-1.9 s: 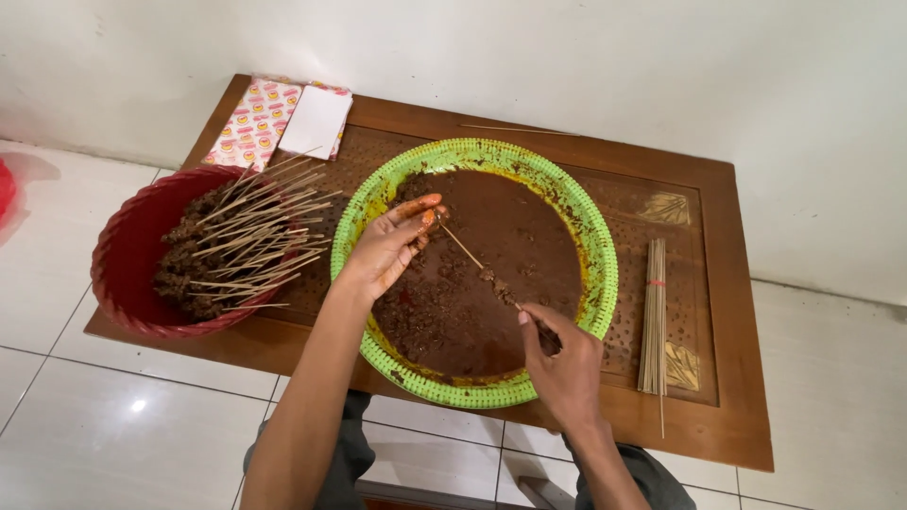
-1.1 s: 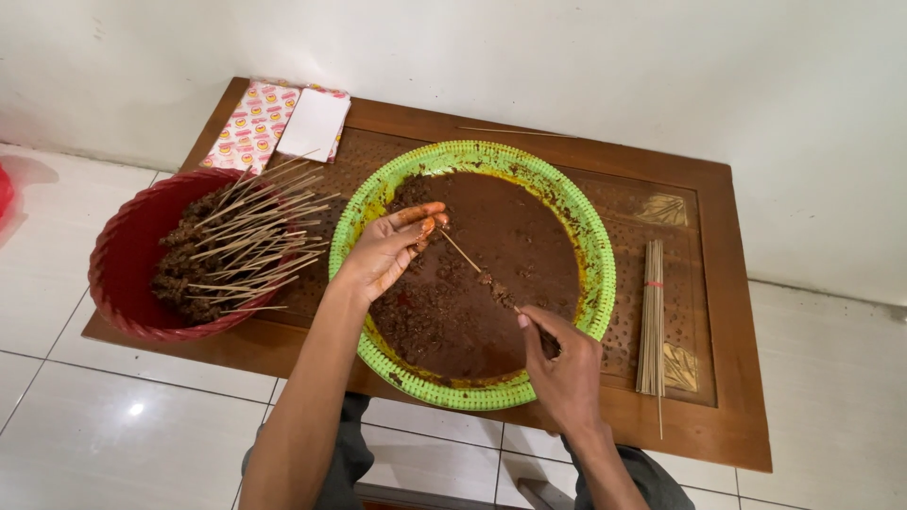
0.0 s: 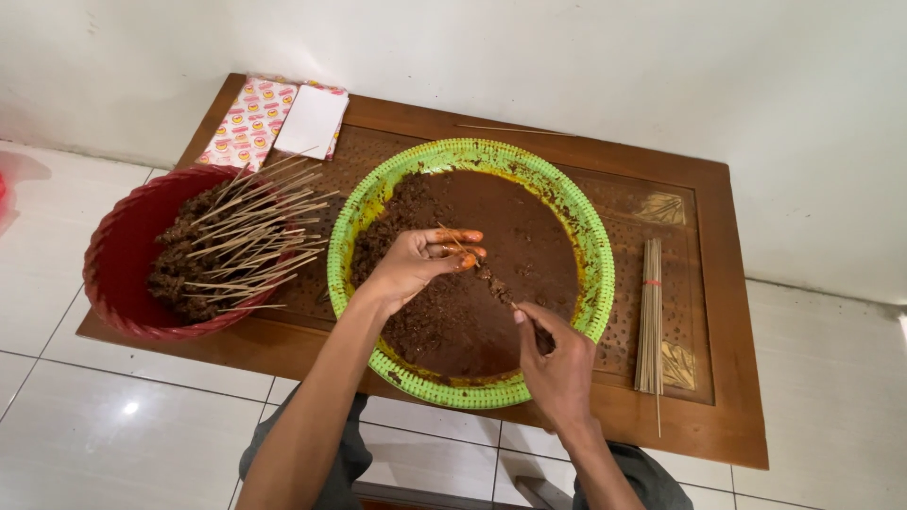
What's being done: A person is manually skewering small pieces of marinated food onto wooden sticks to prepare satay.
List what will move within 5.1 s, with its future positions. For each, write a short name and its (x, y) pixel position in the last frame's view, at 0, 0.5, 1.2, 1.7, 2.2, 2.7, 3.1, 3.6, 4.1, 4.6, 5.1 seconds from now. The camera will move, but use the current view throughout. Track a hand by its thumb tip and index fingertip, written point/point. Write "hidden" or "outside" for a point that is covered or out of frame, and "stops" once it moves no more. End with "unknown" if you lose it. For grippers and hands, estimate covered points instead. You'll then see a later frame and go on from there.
wooden skewer with marinated meat: (497, 288) (511, 276) (514, 276) (513, 279) (500, 286) stops
small marinated meat piece: hidden hidden hidden hidden (433, 226) (435, 227) (435, 225) (443, 228) (451, 233) (451, 234) (460, 245)
left hand: (473, 263)/(480, 239) (400, 267)/(406, 237) (389, 262)/(396, 253) (408, 258)/(407, 255) (425, 221)/(429, 212) (435, 226)/(437, 213) (430, 226)/(434, 213) (437, 230)/(441, 217) (447, 239)/(452, 227) (447, 240)/(451, 227) (456, 249)/(461, 235)
right hand: (519, 318)/(518, 303) (539, 310)/(533, 306) (544, 313)/(539, 310) (544, 314)/(539, 312) (532, 316)/(522, 311) (530, 315)/(520, 311) (523, 320)/(523, 307) stops

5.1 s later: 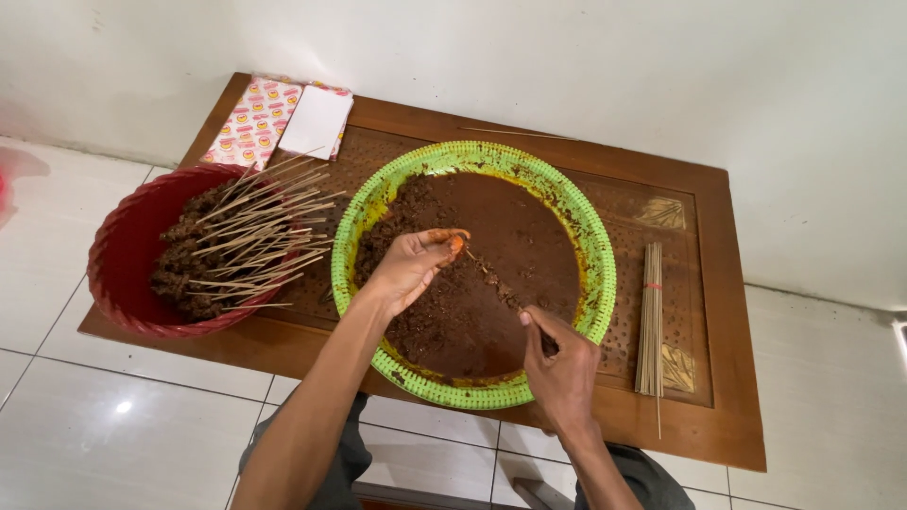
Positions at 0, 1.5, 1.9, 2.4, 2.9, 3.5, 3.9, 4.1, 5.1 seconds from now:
wooden skewer with marinated meat: (503, 290) (529, 276) (519, 278) (511, 283) (505, 282) (506, 282) (507, 285) (507, 286) (507, 274)
left hand: (459, 250)/(464, 236) (409, 266)/(415, 251) (422, 252)/(430, 241) (448, 223)/(448, 210) (449, 227)/(455, 214) (446, 227)/(451, 215) (447, 234)/(451, 221) (447, 239)/(450, 227) (446, 227)/(455, 230)
right hand: (526, 320)/(527, 304) (558, 304)/(548, 298) (548, 309)/(540, 304) (542, 314)/(533, 309) stops

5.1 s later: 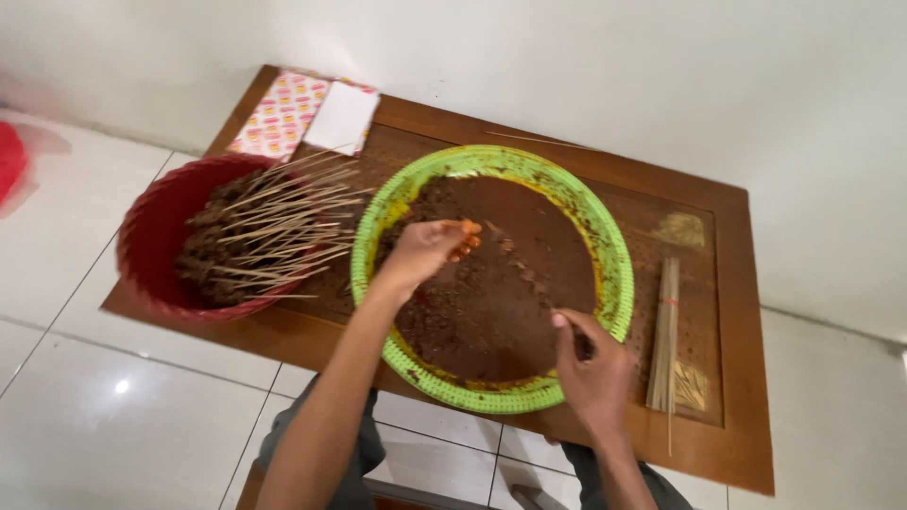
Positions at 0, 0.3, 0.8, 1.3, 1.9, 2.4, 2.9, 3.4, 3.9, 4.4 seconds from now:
wooden skewer with marinated meat: (529, 276) (574, 287) hidden hidden hidden hidden hidden hidden hidden hidden
thin wooden skewer: hidden hidden hidden hidden hidden (653, 411) (689, 211) (663, 220) (620, 226) (651, 224)
left hand: (469, 226)/(476, 230) (532, 314)/(511, 303) (573, 327)/(561, 335) (482, 289)/(476, 290) (422, 301)/(421, 276) (449, 298)/(444, 273) (450, 290)/(451, 266) (434, 324)/(429, 310) (424, 336)/(424, 319) (408, 326)/(422, 285)
right hand: (558, 323)/(557, 312) (602, 335)/(603, 329) (351, 233)/(342, 226) (475, 214)/(484, 224) (611, 361)/(628, 361) (656, 441)/(659, 439) (651, 306)/(634, 273) (656, 292)/(619, 286) (643, 288)/(616, 275) (638, 297)/(619, 283)

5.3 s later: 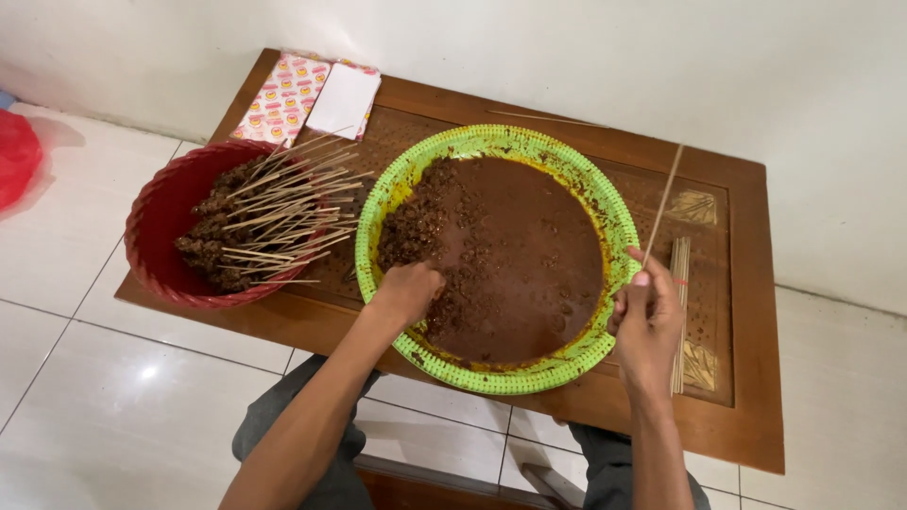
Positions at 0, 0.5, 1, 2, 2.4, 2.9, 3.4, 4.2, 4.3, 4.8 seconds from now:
thin wooden skewer: (660, 215) (629, 219) (601, 234) (582, 248) (584, 251) (534, 270) (521, 284) (521, 285) (521, 285) (518, 279)
small marinated meat piece: hidden hidden hidden hidden hidden (473, 248) (469, 232) (479, 243) (481, 245) (497, 255)
left hand: (415, 302)/(425, 295) (424, 290)/(428, 283) (433, 315)/(438, 294) (460, 330)/(470, 309) (460, 312)/(465, 300) (478, 254)/(489, 237) (464, 227)/(469, 217) (475, 244)/(483, 235) (477, 246)/(486, 237) (494, 258)/(499, 245)
right hand: (645, 279)/(628, 251) (622, 291)/(604, 270) (599, 286)/(581, 275) (592, 288)/(569, 280) (599, 288)/(573, 280) (559, 307)/(543, 296) (543, 305)/(535, 295) (539, 310)/(532, 294) (537, 312)/(531, 292) (531, 299)/(524, 291)

